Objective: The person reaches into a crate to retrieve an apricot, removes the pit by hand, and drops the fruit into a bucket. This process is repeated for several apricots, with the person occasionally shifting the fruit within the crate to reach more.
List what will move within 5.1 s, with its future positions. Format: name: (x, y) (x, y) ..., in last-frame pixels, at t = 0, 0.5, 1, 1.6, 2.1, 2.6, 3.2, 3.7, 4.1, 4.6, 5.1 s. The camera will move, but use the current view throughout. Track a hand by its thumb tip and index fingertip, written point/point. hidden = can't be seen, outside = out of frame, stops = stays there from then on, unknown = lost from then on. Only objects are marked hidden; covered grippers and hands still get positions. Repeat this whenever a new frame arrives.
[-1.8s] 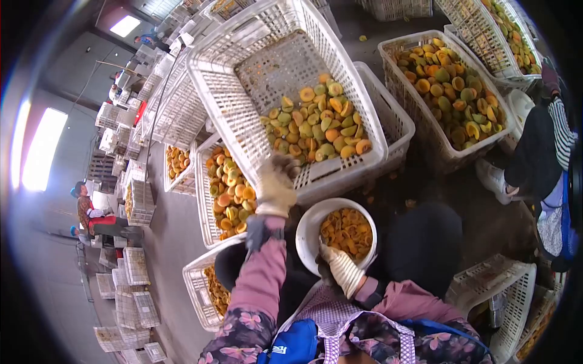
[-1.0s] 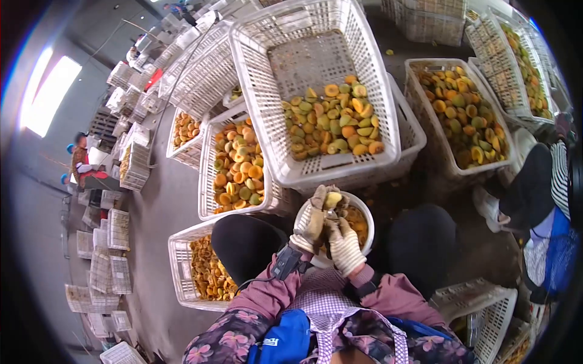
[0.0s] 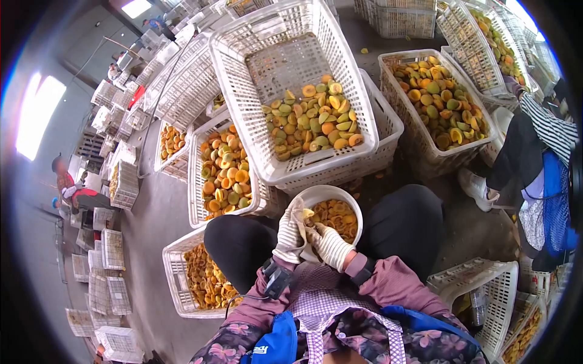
small metal pitting knife: (309, 225) (309, 228) (308, 232) (315, 215) (316, 211) (316, 218) (308, 223) (304, 235) (315, 212) (321, 207) (316, 220)
yellow-green apricot half: (306, 214) (304, 221) (229, 186) hidden hidden hidden hidden hidden hidden hidden hidden
yellow apricot half: hidden hidden hidden hidden (303, 136) (309, 213) (299, 213) (305, 224) hidden hidden hidden
yellow-green apricot half: hidden hidden hidden hidden hidden hidden hidden hidden hidden (317, 180) (311, 212)
left hand: (297, 203)/(307, 201) (300, 202)/(309, 211) (223, 193)/(238, 178) (322, 102)/(321, 93) (304, 137)/(305, 130) (292, 192)/(307, 201) (284, 196)/(299, 203) (289, 196)/(298, 209) (304, 142)/(300, 142) (309, 170)/(319, 169) (294, 198)/(308, 201)
right hand: (306, 231)/(305, 233) (304, 234)/(298, 238) (303, 238)/(303, 247) (307, 221)/(309, 222) (309, 218)/(309, 218) (309, 225)/(314, 218) (306, 229)/(306, 225) (302, 236)/(303, 248) (308, 219)/(305, 227) (316, 211)/(317, 207) (311, 228)/(318, 221)

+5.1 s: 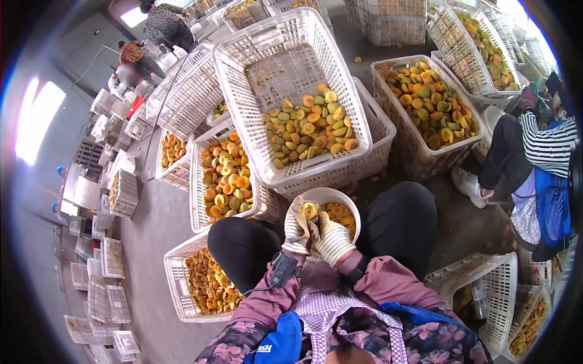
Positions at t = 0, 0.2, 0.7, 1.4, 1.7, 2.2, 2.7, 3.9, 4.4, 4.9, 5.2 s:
small metal pitting knife: (316, 217) (311, 224) (300, 230) (317, 204) (315, 206) (314, 220) (310, 222) (302, 220) (314, 212) (319, 215) (319, 220)
yellow-green apricot half: (311, 210) (307, 215) (270, 194) hidden hidden hidden hidden hidden hidden hidden hidden
green apricot half: hidden hidden hidden (307, 161) (309, 196) (309, 211) (308, 211) (256, 180) hidden hidden hidden
left hand: (294, 198)/(307, 200) (297, 201)/(307, 204) (260, 187)/(278, 185) (305, 157)/(307, 155) (296, 188)/(313, 191) (296, 195)/(308, 204) (302, 196)/(309, 202) (244, 187)/(261, 174) (316, 150)/(319, 147) (307, 202)/(313, 195) (300, 203)/(308, 199)
right hand: (311, 225)/(318, 220) (308, 232)/(306, 228) (305, 231)/(306, 251) (315, 208)/(310, 213) (312, 215)/(313, 212) (309, 224)/(310, 222) (307, 230)/(311, 229) (306, 225)/(305, 240) (311, 212)/(309, 217) (314, 217)/(317, 212) (314, 222)/(317, 218)

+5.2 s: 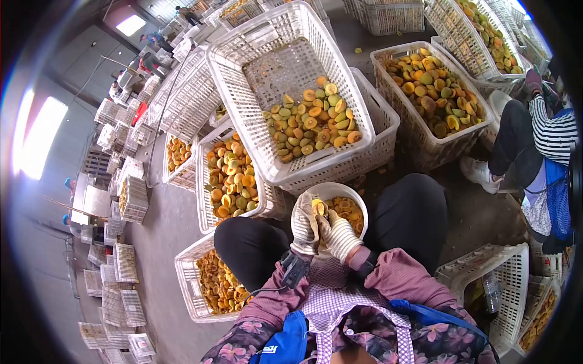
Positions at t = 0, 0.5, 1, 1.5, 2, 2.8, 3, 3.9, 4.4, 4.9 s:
small metal pitting knife: (323, 216) (317, 223) (323, 203) (331, 194) (323, 214) (318, 213) (315, 204) (326, 200) (323, 211) (314, 220)
yellow-green apricot half: hidden hidden hidden (325, 174) (319, 205) hidden hidden hidden hidden hidden
green apricot half: hidden hidden hidden hidden hidden hidden hidden (318, 191) (317, 203) (259, 171)
left hand: (304, 200)/(312, 195) (307, 204)/(321, 207) (304, 135)/(304, 127) (315, 165)/(321, 166) (303, 187)/(316, 201) (281, 147)/(284, 143) (316, 144)/(315, 143) (309, 183)/(320, 184) (307, 186)/(321, 195) (257, 171)/(270, 167)
right hand: (318, 218)/(322, 214) (315, 224)/(312, 237) (324, 205)/(319, 220) (323, 202)/(320, 201) (319, 219)/(321, 215) (314, 214)/(311, 228) (314, 206)/(312, 220) (322, 209)/(328, 204) (318, 217)/(323, 213) (314, 218)/(312, 238)

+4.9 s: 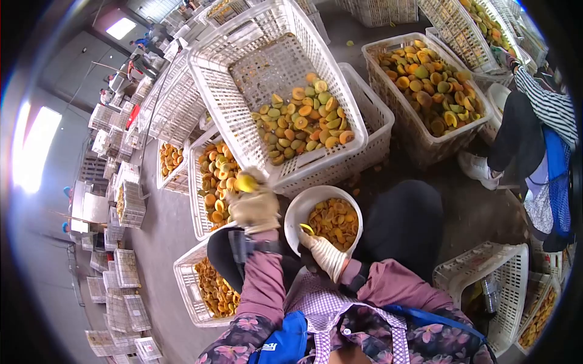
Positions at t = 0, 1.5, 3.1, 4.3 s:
small metal pitting knife: (304, 230) (312, 207) (307, 212) (315, 215)
left hand: (243, 182)/(256, 178) (291, 195)/(309, 194) (286, 146)/(285, 142) (292, 196)/(308, 196)
right hand: (304, 228)/(303, 249) (309, 217)/(314, 206) (304, 216)/(304, 229) (311, 220)/(315, 215)

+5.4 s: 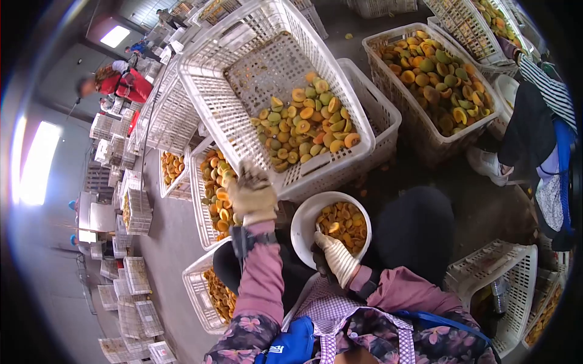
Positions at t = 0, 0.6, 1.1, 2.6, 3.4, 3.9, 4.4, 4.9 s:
small metal pitting knife: (319, 230) (315, 224) (319, 219) (321, 228) (320, 213) (319, 210) (321, 210) (316, 215)
left hand: (243, 174)/(251, 163) (299, 165)/(294, 156) (303, 207)/(316, 202) (221, 190)/(235, 179) (271, 113)/(269, 112) (306, 165)/(313, 156) (292, 120)/(287, 112) (299, 151)/(298, 141)
right hand: (315, 234)/(312, 250) (312, 228)/(310, 239) (315, 230)/(318, 219) (322, 230)/(317, 248) (315, 219)/(314, 230) (315, 216)/(315, 227) (316, 217)/(316, 227) (310, 222)/(309, 232)

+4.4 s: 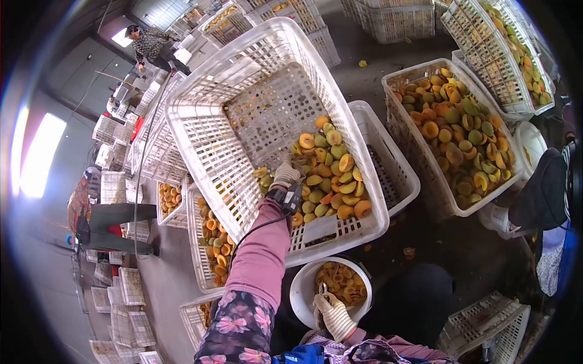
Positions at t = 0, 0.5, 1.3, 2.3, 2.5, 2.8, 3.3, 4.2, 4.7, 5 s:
small metal pitting knife: (322, 289) (318, 298) (321, 301) (310, 331) (301, 338) (308, 311) (312, 312) (317, 312) (305, 335) (316, 311)
yellow-green apricot half: hidden hidden (317, 309) (311, 331) (283, 305) (294, 308) hidden hidden hidden hidden
green apricot half: hidden hidden hidden hidden hidden hidden hidden (312, 315) (305, 324) hidden
left hand: (298, 168)/(293, 157) (304, 209)/(303, 195) (311, 316)/(308, 309) (307, 315)/(314, 313) (269, 285)/(279, 288) (289, 285)/(291, 288) (207, 270)/(203, 263) (297, 307)/(313, 304) (292, 307)/(306, 312) (268, 235)/(276, 222)
right hand: (317, 297)/(316, 305) (311, 306)/(309, 312) (316, 313)/(317, 304) (305, 339)/(305, 337) (306, 339)/(311, 352) (313, 316)/(311, 320) (310, 319)/(309, 322) (310, 321)/(311, 308) (304, 338)/(305, 351) (314, 315)/(311, 329)

